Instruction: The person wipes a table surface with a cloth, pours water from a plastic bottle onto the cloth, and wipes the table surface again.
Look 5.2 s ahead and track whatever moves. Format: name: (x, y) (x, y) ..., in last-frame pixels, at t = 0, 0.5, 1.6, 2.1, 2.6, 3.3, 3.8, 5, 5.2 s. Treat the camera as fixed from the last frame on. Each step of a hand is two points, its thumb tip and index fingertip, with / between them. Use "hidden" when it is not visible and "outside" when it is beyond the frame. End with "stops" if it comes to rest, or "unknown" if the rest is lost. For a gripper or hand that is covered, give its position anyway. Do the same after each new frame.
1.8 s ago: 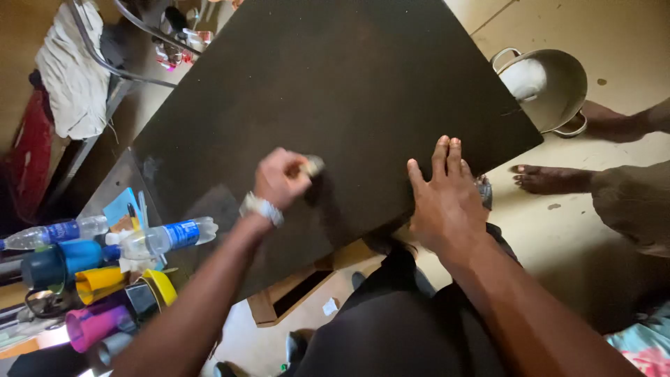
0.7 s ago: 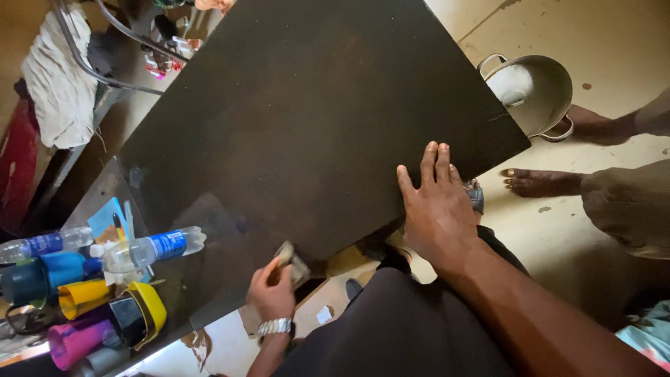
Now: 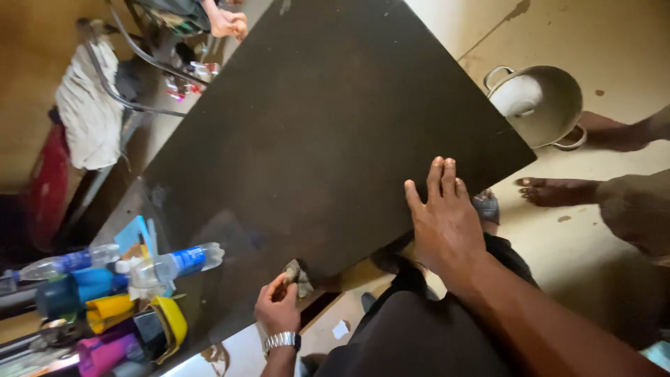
small grey cloth: (297, 278) (294, 289) (289, 171) (308, 172) (322, 239) (295, 172) (336, 259) (339, 264) (323, 275)
left hand: (293, 282)/(285, 274) (287, 295)/(279, 288) (284, 174)/(277, 166) (302, 175)/(298, 166) (314, 246)/(314, 236) (287, 179)/(285, 167) (329, 271)/(328, 258) (330, 277)/(333, 265) (317, 287)/(316, 274)
right hand: (427, 228)/(410, 177) (425, 226)/(414, 175) (426, 224)/(413, 178) (420, 230)/(414, 177) (417, 228)/(414, 173) (416, 232)/(415, 174) (413, 231)/(415, 178) (418, 229)/(416, 183) (422, 224)/(415, 181)

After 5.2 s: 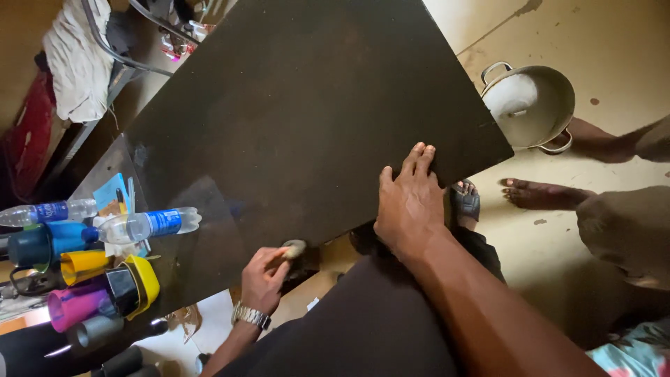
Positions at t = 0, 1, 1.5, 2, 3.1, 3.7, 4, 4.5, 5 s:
small grey cloth: (294, 249) (232, 156) (303, 157) (285, 195) (264, 144) (243, 160) (275, 159) (243, 157) (277, 132)
left hand: (287, 260)/(287, 248) (228, 153)/(220, 150) (294, 164)/(295, 154) (274, 204)/(275, 196) (258, 142)/(254, 133) (235, 161)/(233, 153) (265, 161)/(263, 152) (238, 157)/(234, 148) (269, 133)/(269, 124)

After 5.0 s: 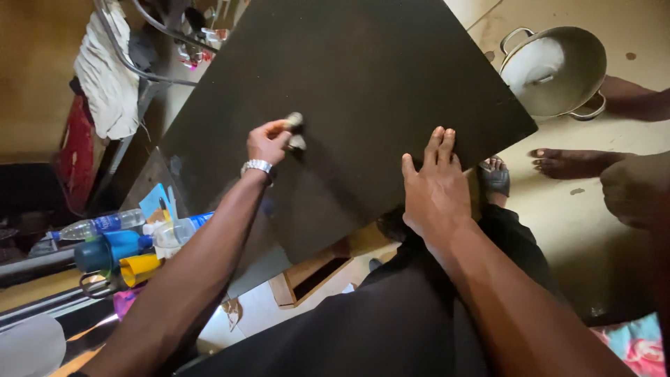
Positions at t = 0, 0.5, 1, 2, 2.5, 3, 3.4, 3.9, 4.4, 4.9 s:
small grey cloth: (295, 130) (299, 142) (329, 179) (297, 169) (314, 159) (291, 159) (306, 139) (288, 131) (300, 120) (251, 165)
left hand: (288, 132)/(287, 123) (290, 142)/(288, 132) (319, 183)/(321, 173) (286, 171)/(287, 162) (304, 161)/(307, 152) (281, 161)/(281, 152) (296, 142)/(298, 133) (281, 129)/(280, 122) (287, 119)/(290, 111) (242, 166)/(242, 160)
right hand: (419, 191)/(407, 153) (420, 191)/(409, 153) (421, 191)/(410, 153) (417, 181)/(406, 135) (415, 183)/(411, 139) (416, 181)/(411, 144) stops

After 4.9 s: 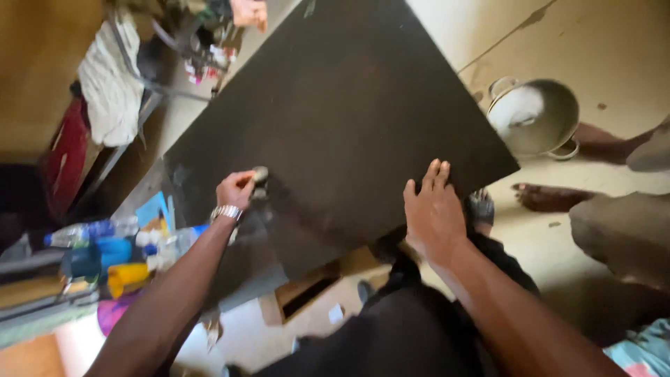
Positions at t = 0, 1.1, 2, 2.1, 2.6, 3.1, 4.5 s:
small grey cloth: (260, 181) (262, 200) (305, 245) (321, 239) (319, 243) (340, 231) (311, 169)
left hand: (252, 182)/(252, 176) (255, 203)/(253, 200) (305, 252)/(299, 244) (316, 242)/(310, 235) (317, 248)/(310, 239) (333, 237)/(329, 228) (304, 173)/(300, 165)

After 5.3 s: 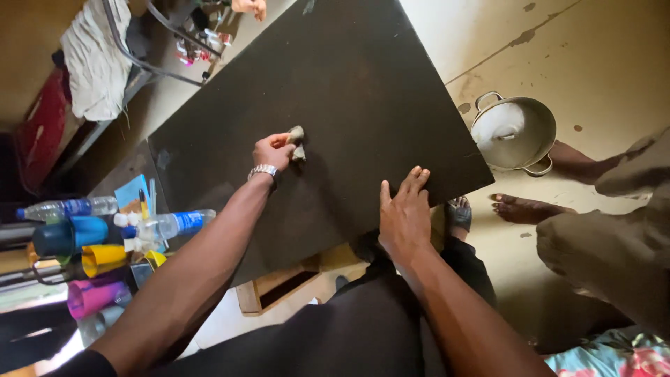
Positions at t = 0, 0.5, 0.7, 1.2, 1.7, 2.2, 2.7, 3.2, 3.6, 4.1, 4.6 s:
small grey cloth: (296, 142) (311, 159) (316, 170) (318, 169) (277, 144) (283, 163) (282, 146) (265, 160) (253, 204) (253, 201) (261, 231)
left hand: (291, 146)/(288, 137) (305, 163)/(305, 153) (306, 170)/(307, 163) (308, 171)/(311, 163) (271, 143)/(270, 135) (272, 165)/(276, 157) (273, 146)/(273, 139) (256, 161)/(256, 152) (247, 208)/(246, 198) (247, 204)/(245, 195) (254, 236)/(253, 225)

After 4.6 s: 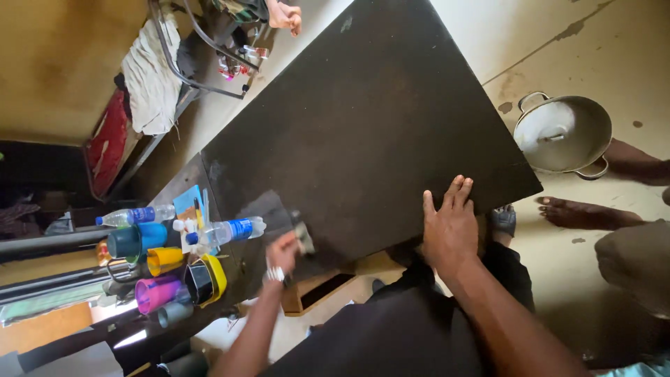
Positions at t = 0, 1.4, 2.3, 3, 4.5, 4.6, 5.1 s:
small grey cloth: (304, 238) (322, 238) (310, 190) (298, 194) (328, 146) (334, 148) (355, 180)
left hand: (298, 242)/(296, 232) (319, 243)/(314, 236) (306, 193)/(302, 186) (291, 193)/(290, 186) (318, 144)/(319, 138) (327, 149)/(327, 141) (343, 180)/(347, 175)

